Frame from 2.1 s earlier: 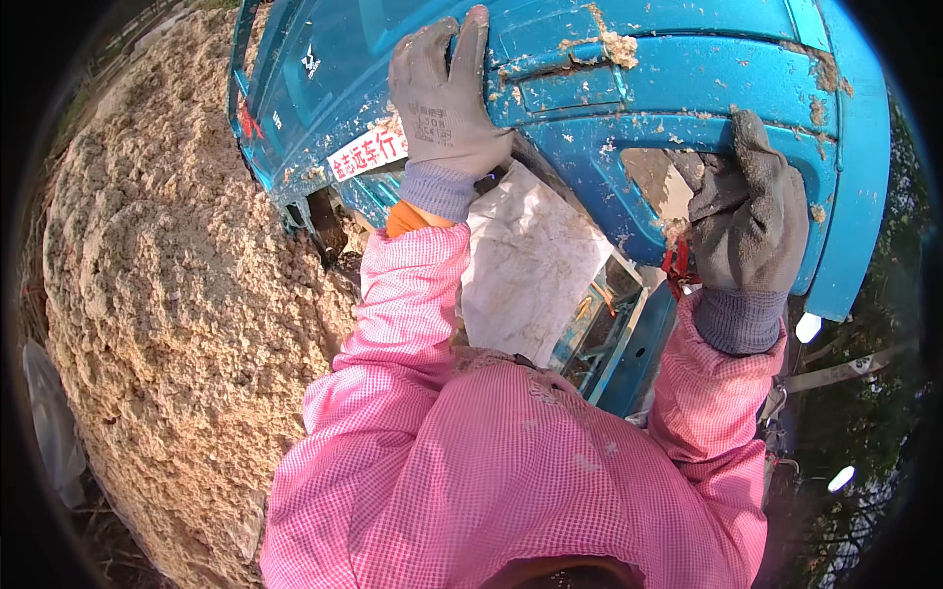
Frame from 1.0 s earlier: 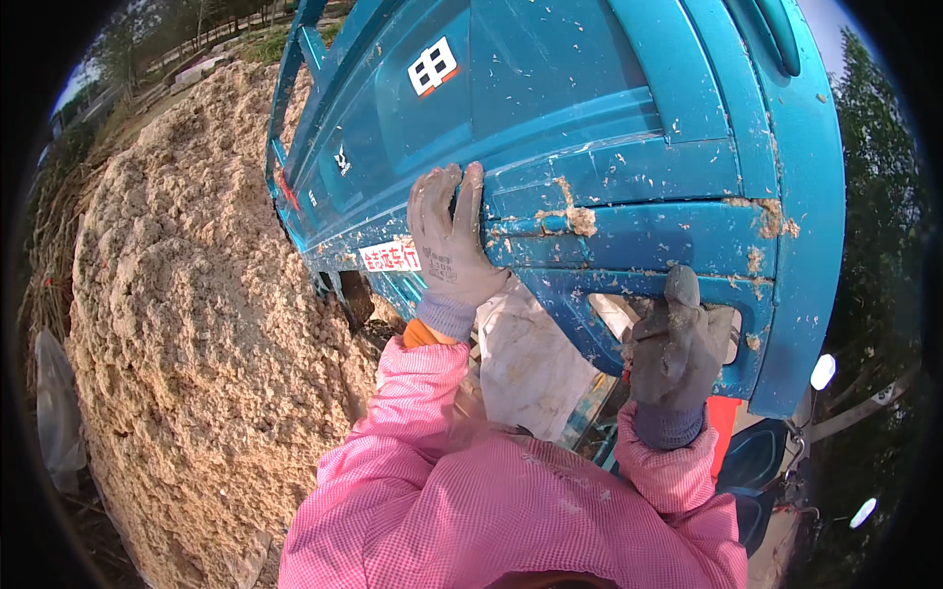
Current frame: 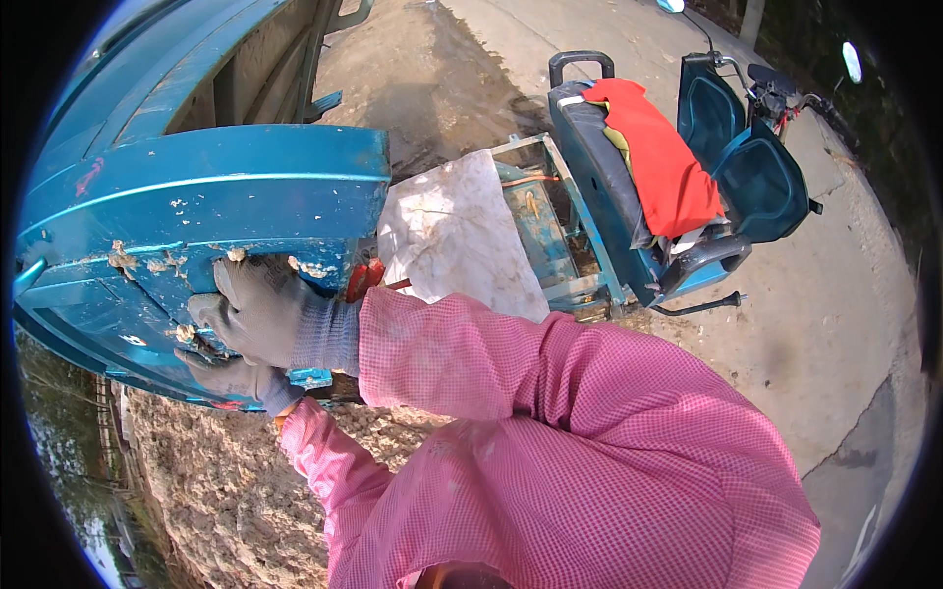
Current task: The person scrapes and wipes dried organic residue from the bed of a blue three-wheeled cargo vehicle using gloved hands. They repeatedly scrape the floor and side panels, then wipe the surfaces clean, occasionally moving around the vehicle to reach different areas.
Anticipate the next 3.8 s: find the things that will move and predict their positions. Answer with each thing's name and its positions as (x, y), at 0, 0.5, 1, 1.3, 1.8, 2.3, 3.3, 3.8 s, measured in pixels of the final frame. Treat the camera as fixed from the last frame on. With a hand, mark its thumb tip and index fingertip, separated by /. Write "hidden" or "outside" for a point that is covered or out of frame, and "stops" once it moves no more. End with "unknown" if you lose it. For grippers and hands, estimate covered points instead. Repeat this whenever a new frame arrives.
blue three-wheeled cargo vehicle: (236, 191) (187, 223) (264, 214) (285, 221) (356, 213) (443, 222) (431, 246) (433, 255)
left hand: (243, 315)/(175, 347) (250, 311)/(171, 341) (312, 337)/(235, 341) (201, 378)/(144, 372) (47, 276)/(52, 254) (188, 213)/(157, 177) (604, 283)/(602, 274) (610, 307)/(602, 278)
right hand: (218, 312)/(227, 299) (192, 322)/(202, 310) (323, 308)/(325, 309) (362, 328)/(338, 294) (456, 319)/(443, 317) (576, 307)/(562, 302) (643, 366)/(640, 366) (641, 365)/(639, 363)

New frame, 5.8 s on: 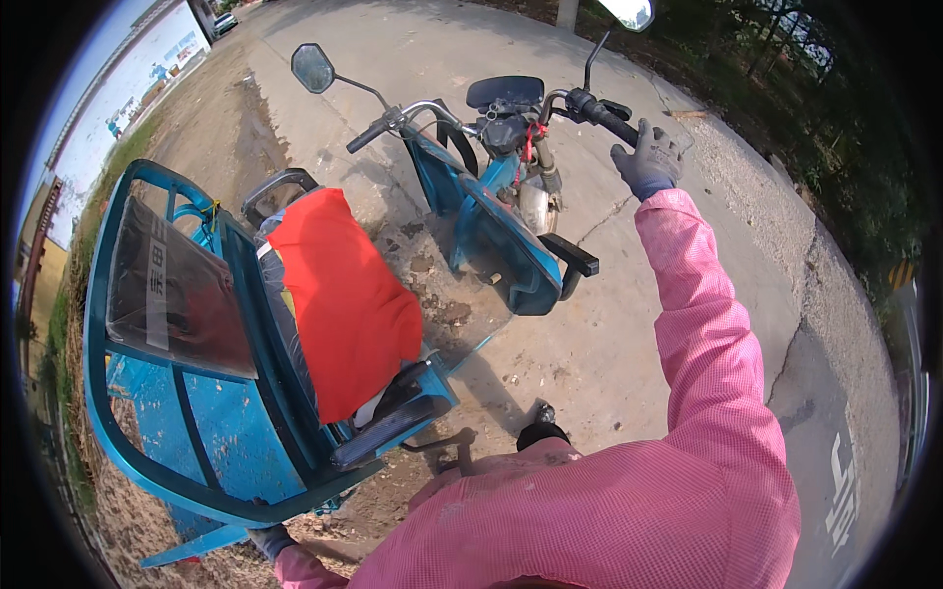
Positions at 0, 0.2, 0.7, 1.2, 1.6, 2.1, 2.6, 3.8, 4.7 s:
blue three-wheeled cargo vehicle: (295, 339) (303, 331) (308, 341) (314, 345) (306, 341) (296, 361) (296, 387) (259, 431) (269, 431)
left hand: (241, 508)/(241, 499) (246, 508)/(245, 500) (238, 531)/(243, 524) (235, 536)/(240, 531) (236, 531)/(241, 526) (245, 528)/(247, 523) (255, 527)/(260, 518) (345, 450)/(347, 440) outside
right hand: (617, 150)/(643, 122) (602, 140)/(620, 109) (597, 123)/(608, 112) (600, 118)/(613, 109) (594, 118)/(605, 107) (586, 96)/(593, 88) (590, 75)/(596, 71) (260, 411)/(269, 344) (290, 374)/(313, 310)

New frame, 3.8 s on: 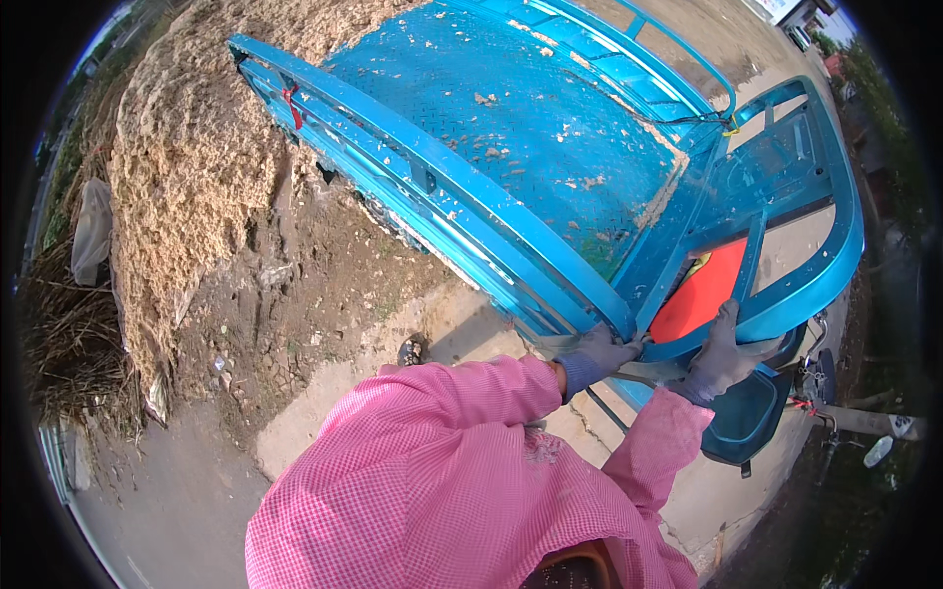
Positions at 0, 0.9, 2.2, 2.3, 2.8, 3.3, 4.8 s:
blue three-wheeled cargo vehicle: (575, 184) (539, 174) (402, 72) stops
left hand: (633, 336)/(624, 324) (301, 137)/(287, 117) (296, 71)/(298, 58) (278, 66)/(284, 48) (236, 41)/(240, 35) (234, 50)/(243, 39) (264, 122)/(268, 131)
right hand: (729, 297)/(775, 320) (743, 324)/(779, 349) (332, 44)/(346, 51) (354, 43)/(366, 54) (388, 128)/(405, 157) (310, 104)/(321, 112) (319, 73)/(335, 73)

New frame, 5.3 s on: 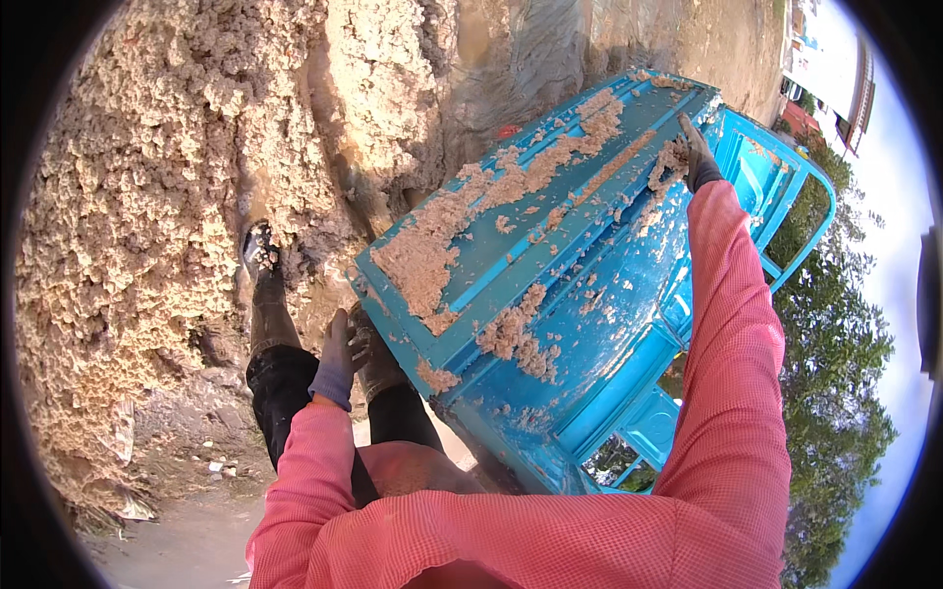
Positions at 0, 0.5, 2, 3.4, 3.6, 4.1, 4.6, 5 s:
blue metal tailgate: (516, 214) (515, 226) (527, 235) (488, 238) (491, 237) (499, 217) (509, 232) (482, 238)
left hand: (341, 310)/(352, 313) (347, 265)/(387, 264) (340, 274)/(348, 249) (304, 284)/(328, 256) (295, 283)/(326, 252) (293, 273)/(324, 244) (301, 268)/(336, 246) (289, 257)/(327, 231)
right hand: (677, 119)/(681, 118) (604, 167)/(615, 155) (406, 168)/(431, 193) (595, 106)/(639, 106) (578, 134)/(626, 128) (463, 126)/(487, 109) (376, 225)/(376, 207) (304, 139)/(281, 117)

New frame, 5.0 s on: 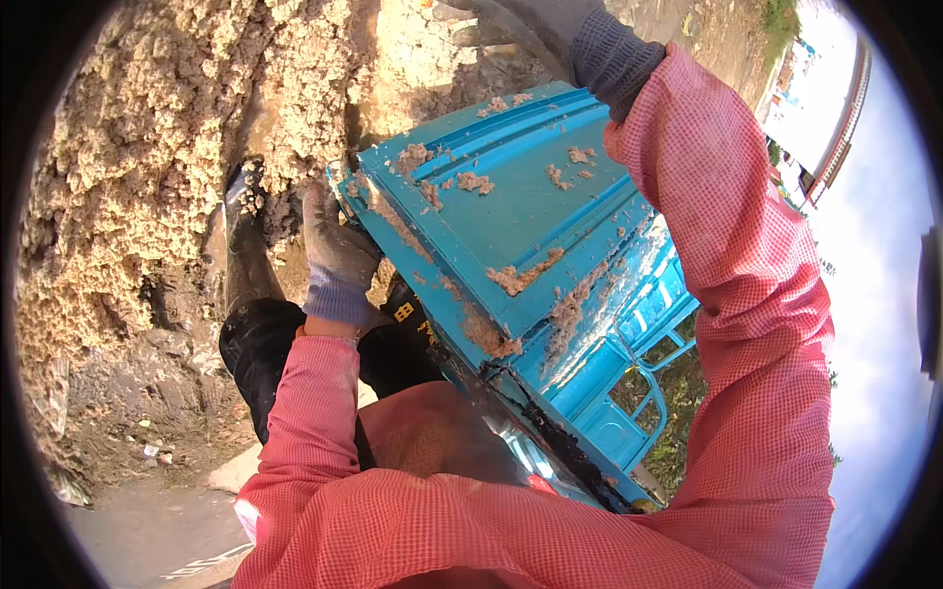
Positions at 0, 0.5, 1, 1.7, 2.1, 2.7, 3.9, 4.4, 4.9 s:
blue metal tailgate: (508, 214) (626, 196) (762, 402) (735, 391) (715, 378) (725, 416) (710, 396) (725, 369) (687, 342)
blue latch handle with wire loop: hidden (727, 588) (727, 588) (727, 588) (706, 577) (668, 512) (589, 467) (591, 454) (596, 462)
left hand: (305, 188)/(351, 171) (279, 62)/(393, 38) (670, 510)/(652, 484) (603, 469)/(599, 426) (609, 525)/(668, 486) (645, 450)/(633, 408) (558, 492)/(608, 477) (578, 476)/(615, 432) (581, 480)/(620, 442)
right hand: (441, 32)/(407, 6) (790, 436)/(800, 411) (729, 498)/(755, 474) (713, 447)/(711, 429) (685, 414)/(690, 406) (703, 440)/(710, 434) (689, 422)/(696, 418) (692, 416)/(686, 392) (680, 370)/(698, 319)

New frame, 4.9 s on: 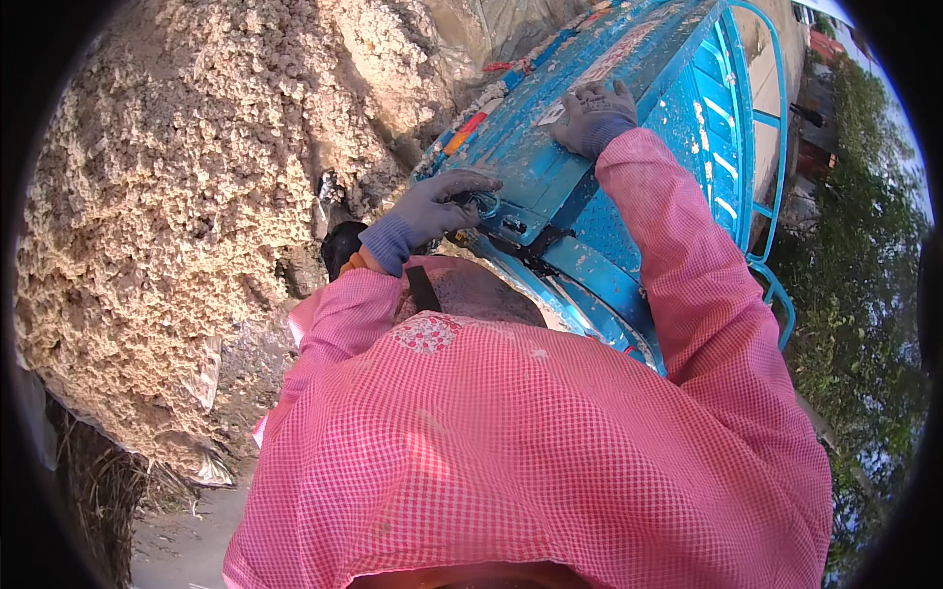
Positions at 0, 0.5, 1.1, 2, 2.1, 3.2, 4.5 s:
blue metal tailgate: (553, 110) (555, 114) (562, 107) (568, 105) (568, 106) (576, 66) (641, 2)
blue latch handle with wire loop: (479, 205) (490, 208) (457, 187) (403, 163) (404, 163) (433, 203) hidden
left hand: (475, 223)/(498, 188) (482, 229)/(500, 189) (464, 207)/(471, 175) (503, 181)/(477, 162) (502, 178)/(479, 158) (448, 192)/(455, 180) (678, 332)/(676, 287)
right hand: (546, 128)/(568, 96) (548, 123)/(566, 95) (550, 119)/(563, 106) (544, 115)/(561, 104) (544, 110)/(560, 101) (542, 88)/(544, 83) (521, 435)/(512, 425)

